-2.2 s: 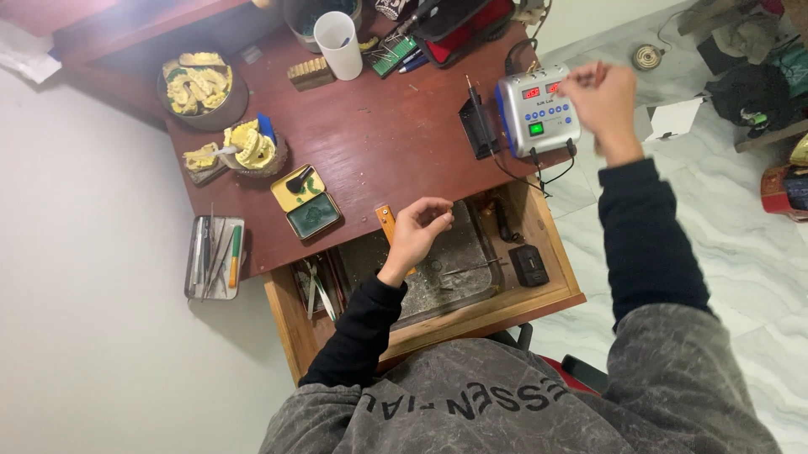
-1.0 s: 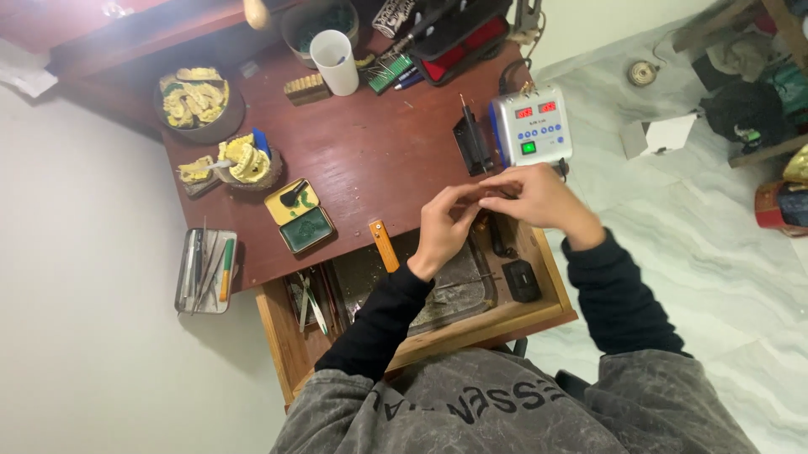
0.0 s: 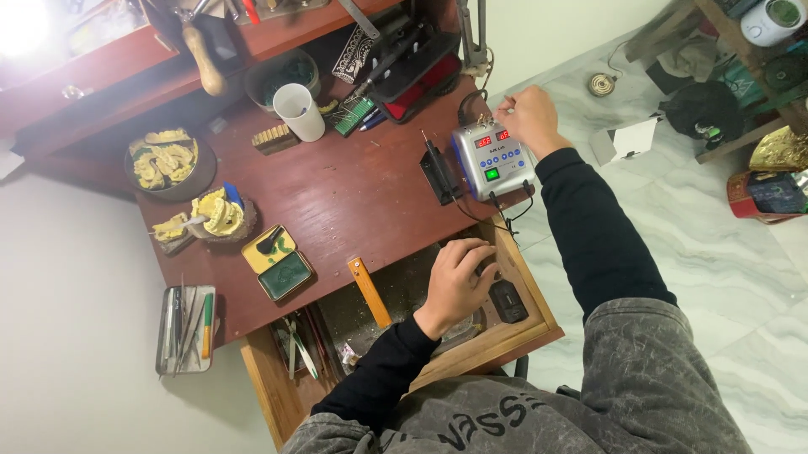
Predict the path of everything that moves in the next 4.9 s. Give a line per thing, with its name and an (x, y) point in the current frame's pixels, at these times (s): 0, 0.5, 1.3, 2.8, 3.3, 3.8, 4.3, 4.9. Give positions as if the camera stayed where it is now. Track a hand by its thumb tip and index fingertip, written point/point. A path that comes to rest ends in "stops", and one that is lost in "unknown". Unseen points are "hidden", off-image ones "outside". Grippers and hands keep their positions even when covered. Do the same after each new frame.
red-handled dusting brush: hidden hidden (327, 196) (315, 187) (372, 249) (381, 275) (302, 170) (338, 176)
left hand: (494, 264)/(493, 250) (439, 264)/(436, 252) (353, 320)/(345, 311) (381, 328)/(354, 301) (385, 321)/(359, 293) (362, 315)/(334, 289) (341, 311)/(315, 286) (340, 302)/(333, 288)
right hand: (500, 116)/(501, 115) (503, 122)/(500, 127) (337, 200)/(328, 194) (323, 195)/(315, 191) (387, 248)/(381, 246) (387, 269)/(385, 266) (311, 173)/(304, 173) (349, 172)/(348, 173)

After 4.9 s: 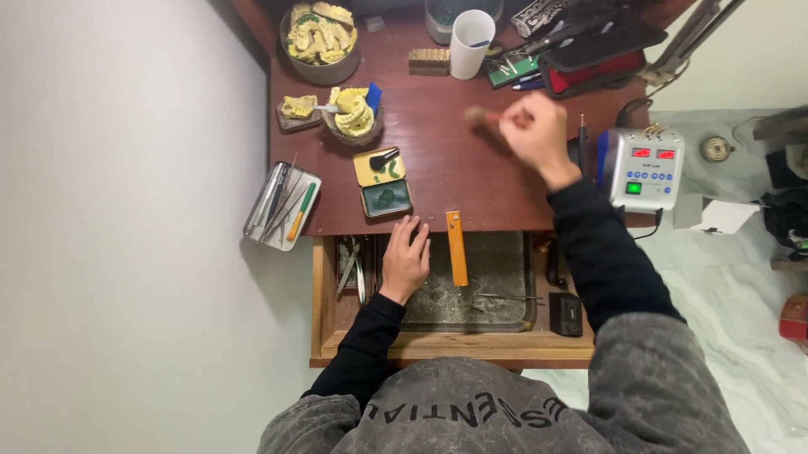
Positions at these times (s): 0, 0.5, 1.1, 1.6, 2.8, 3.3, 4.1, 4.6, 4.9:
red-handled dusting brush: (492, 119) (508, 231) (514, 223) (533, 107) (561, 153) (566, 187) (519, 219) (465, 87) (504, 145)
right hand: (505, 119)/(506, 120) (520, 233)/(518, 234) (525, 229)/(525, 229) (543, 105)/(541, 110) (566, 157)/(565, 156) (575, 193)/(574, 192) (525, 215)/(526, 219) (475, 100)/(474, 100) (511, 148)/(517, 153)

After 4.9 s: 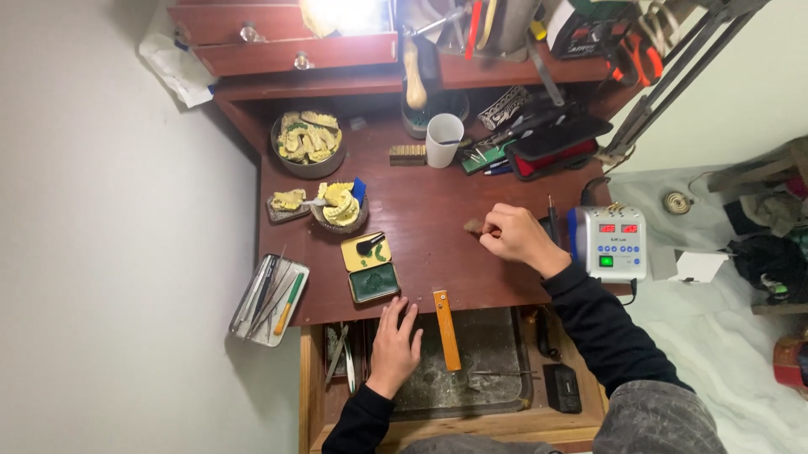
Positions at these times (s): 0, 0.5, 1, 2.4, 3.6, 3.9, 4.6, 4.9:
red-handled dusting brush: (482, 230) (461, 188) (494, 203) (506, 320) (536, 206) (513, 204) (492, 297) (442, 216)
right hand: (490, 232)/(495, 236) (465, 198)/(468, 198) (494, 210)/(497, 208) (513, 323)/(510, 321) (536, 209)/(538, 207) (513, 206)/(514, 207) (494, 303)/(495, 309) (447, 220)/(449, 219)

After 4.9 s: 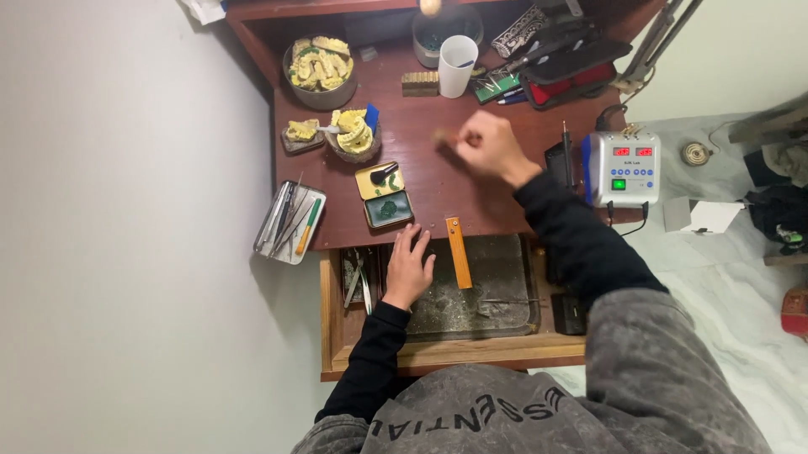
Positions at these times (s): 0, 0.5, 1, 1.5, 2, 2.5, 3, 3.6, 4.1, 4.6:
red-handled dusting brush: (454, 140) (470, 215) (425, 117) (466, 129) (492, 236) (501, 234) (501, 283) (515, 291) (517, 292) (509, 287)
open yellow tin with green wax: (384, 195) (384, 195) (384, 195) (384, 195) (384, 195) (384, 195) (384, 196) (442, 177) (481, 200) (483, 200)
left hand: (433, 255)/(427, 233) (431, 256)/(428, 232) (432, 254)/(428, 231) (432, 255)/(429, 233) (432, 257)/(427, 234) (431, 258)/(429, 235) (366, 214)/(359, 214) (425, 201)/(422, 199) (462, 217)/(457, 211) (395, 171)/(370, 160)
right hand: (460, 143)/(461, 142) (479, 214)/(484, 212) (430, 123)/(430, 121) (466, 122)/(469, 122) (502, 235)/(499, 233) (513, 239)/(509, 235) (509, 286)/(505, 283) (518, 293)/(522, 285) (516, 293)/(519, 287) (510, 280)/(510, 275)

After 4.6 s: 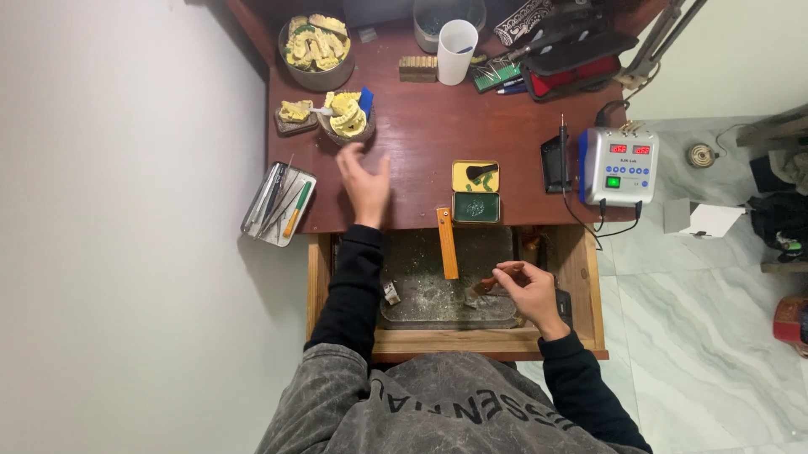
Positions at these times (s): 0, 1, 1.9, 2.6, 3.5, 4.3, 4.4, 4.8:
red-handled dusting brush: (495, 280) (495, 276) (485, 272) (482, 266) (480, 260) (476, 268) (476, 269) (473, 274)
small bowl of casts with blue piece: (347, 117) (369, 98) (374, 69) stops
large grey bowl of yellow casts: (317, 50) (317, 50) (317, 50) (302, 14) stops
yellow dental arch cast: hidden (365, 66) (365, 66) (365, 66) (365, 66) (374, 60) (385, 68) (435, 169)
left hand: (387, 158)/(361, 145) (384, 127)/(360, 113) (361, 97)/(332, 86) (331, 43)/(294, 28) (323, 50)/(319, 33) (367, 68)/(368, 71) (383, 88)/(388, 75) (423, 180)/(425, 177)
right hand: (496, 273)/(497, 269) (493, 269)/(492, 268) (484, 265)/(482, 263) (483, 260)/(481, 260) (479, 254)/(478, 254) (473, 262)/(472, 261) (471, 266)/(470, 264) (471, 269)/(471, 267)

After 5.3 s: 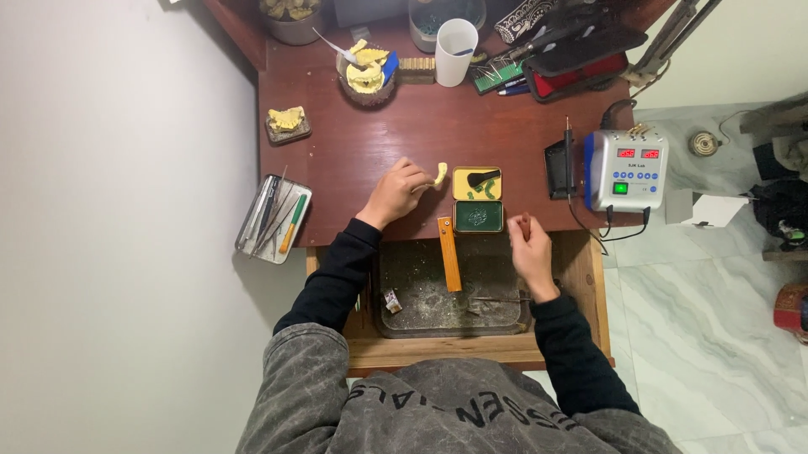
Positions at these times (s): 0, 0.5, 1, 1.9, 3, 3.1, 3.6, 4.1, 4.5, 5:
red-handled dusting brush: (525, 226) (512, 210) (490, 163) (525, 166) (515, 163) (524, 165) hidden hidden hidden hidden
short black brush: (482, 178) (482, 178) (477, 175) (503, 168) (497, 168) (501, 170) (482, 220) stops
yellow dental arch cast: (439, 175) (472, 162) (461, 157) (477, 173) (469, 174) stops
yellow dental arch cast: (365, 76) (365, 76) (365, 76) (365, 76) (365, 76) (365, 76) (365, 76) (371, 77) (372, 77) (474, 141)
left hand: (425, 187)/(431, 186) (453, 167)/(460, 166) (446, 172)/(451, 166) (457, 175)/(462, 177) (464, 193)/(467, 180) (458, 190)/(462, 175) (402, 144)/(408, 137) (351, 86)/(361, 80) (354, 86)/(361, 87) (461, 152)/(458, 140)
right hand: (513, 222)/(510, 230) (501, 211)/(502, 201) (494, 174)/(491, 168) (502, 179)/(510, 174) (492, 176)/(500, 175) (497, 181)/(505, 182) (488, 223)/(487, 212) (479, 223)/(477, 218) (485, 231)/(483, 226) (505, 180)/(511, 165)

